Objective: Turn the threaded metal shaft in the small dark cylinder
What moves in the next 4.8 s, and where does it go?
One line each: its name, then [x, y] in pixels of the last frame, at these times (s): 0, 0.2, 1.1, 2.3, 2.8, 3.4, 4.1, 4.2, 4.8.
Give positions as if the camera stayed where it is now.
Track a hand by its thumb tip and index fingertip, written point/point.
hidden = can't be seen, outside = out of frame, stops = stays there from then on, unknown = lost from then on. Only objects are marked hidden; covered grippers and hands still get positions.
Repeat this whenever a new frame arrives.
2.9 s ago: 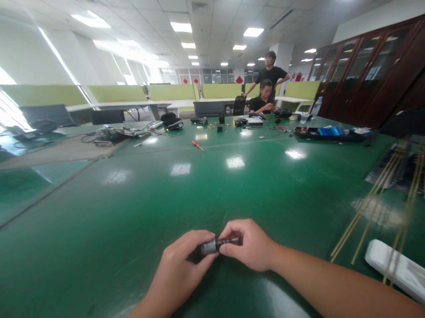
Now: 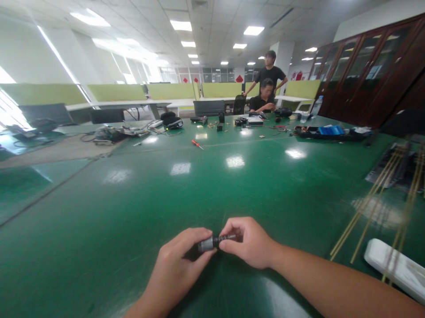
right hand: [220, 247]/[222, 243] [220, 246]/[223, 243] [220, 245]/[222, 242] [222, 243]/[224, 240] [221, 242]/[225, 240] [222, 242]/[225, 239] [222, 241]/[225, 238] stops

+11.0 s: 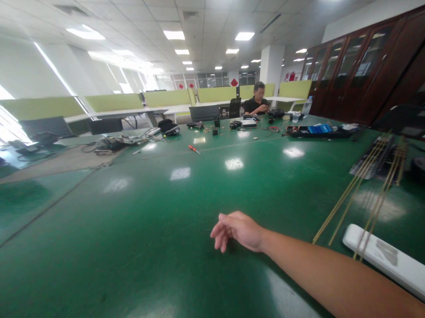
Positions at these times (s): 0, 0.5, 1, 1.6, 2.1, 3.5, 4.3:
small dark cylinder with silver band: hidden hidden [160, 237] [201, 239] stops
right hand: [218, 213]/[212, 239] [218, 214]/[212, 239] [226, 208]/[219, 210] [218, 246]/[211, 230] [216, 245]/[211, 236] [214, 243]/[212, 240] [213, 243]/[213, 241]

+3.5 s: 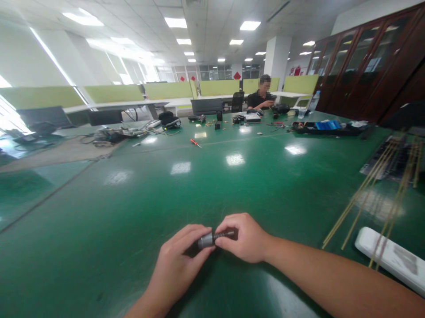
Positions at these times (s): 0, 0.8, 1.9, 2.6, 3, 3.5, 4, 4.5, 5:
small dark cylinder with silver band: [206, 240] [205, 240] [204, 240] [203, 239] [203, 239] [201, 239] [200, 238] stops
left hand: [210, 244]/[212, 233] [208, 243]/[212, 233] [208, 243]/[210, 232] [207, 243]/[210, 232] [208, 242]/[209, 231] [206, 243]/[207, 231] [206, 242]/[206, 229] stops
right hand: [217, 243]/[215, 239] [216, 242]/[216, 240] [217, 241]/[217, 239] [217, 240]/[217, 239] [218, 240]/[217, 238] [219, 238]/[218, 237] [220, 236]/[218, 236] [220, 234]/[219, 234] [221, 233]/[220, 233]

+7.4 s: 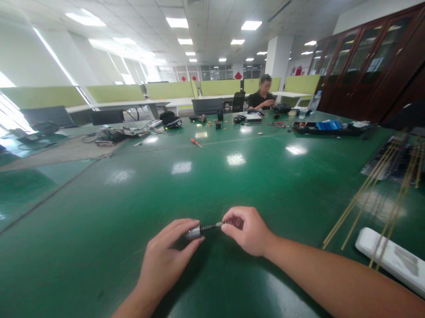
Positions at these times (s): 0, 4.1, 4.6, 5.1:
right hand: [223, 228]/[223, 229] [224, 229]/[218, 239] [216, 227]/[221, 233] [218, 241]/[216, 228]

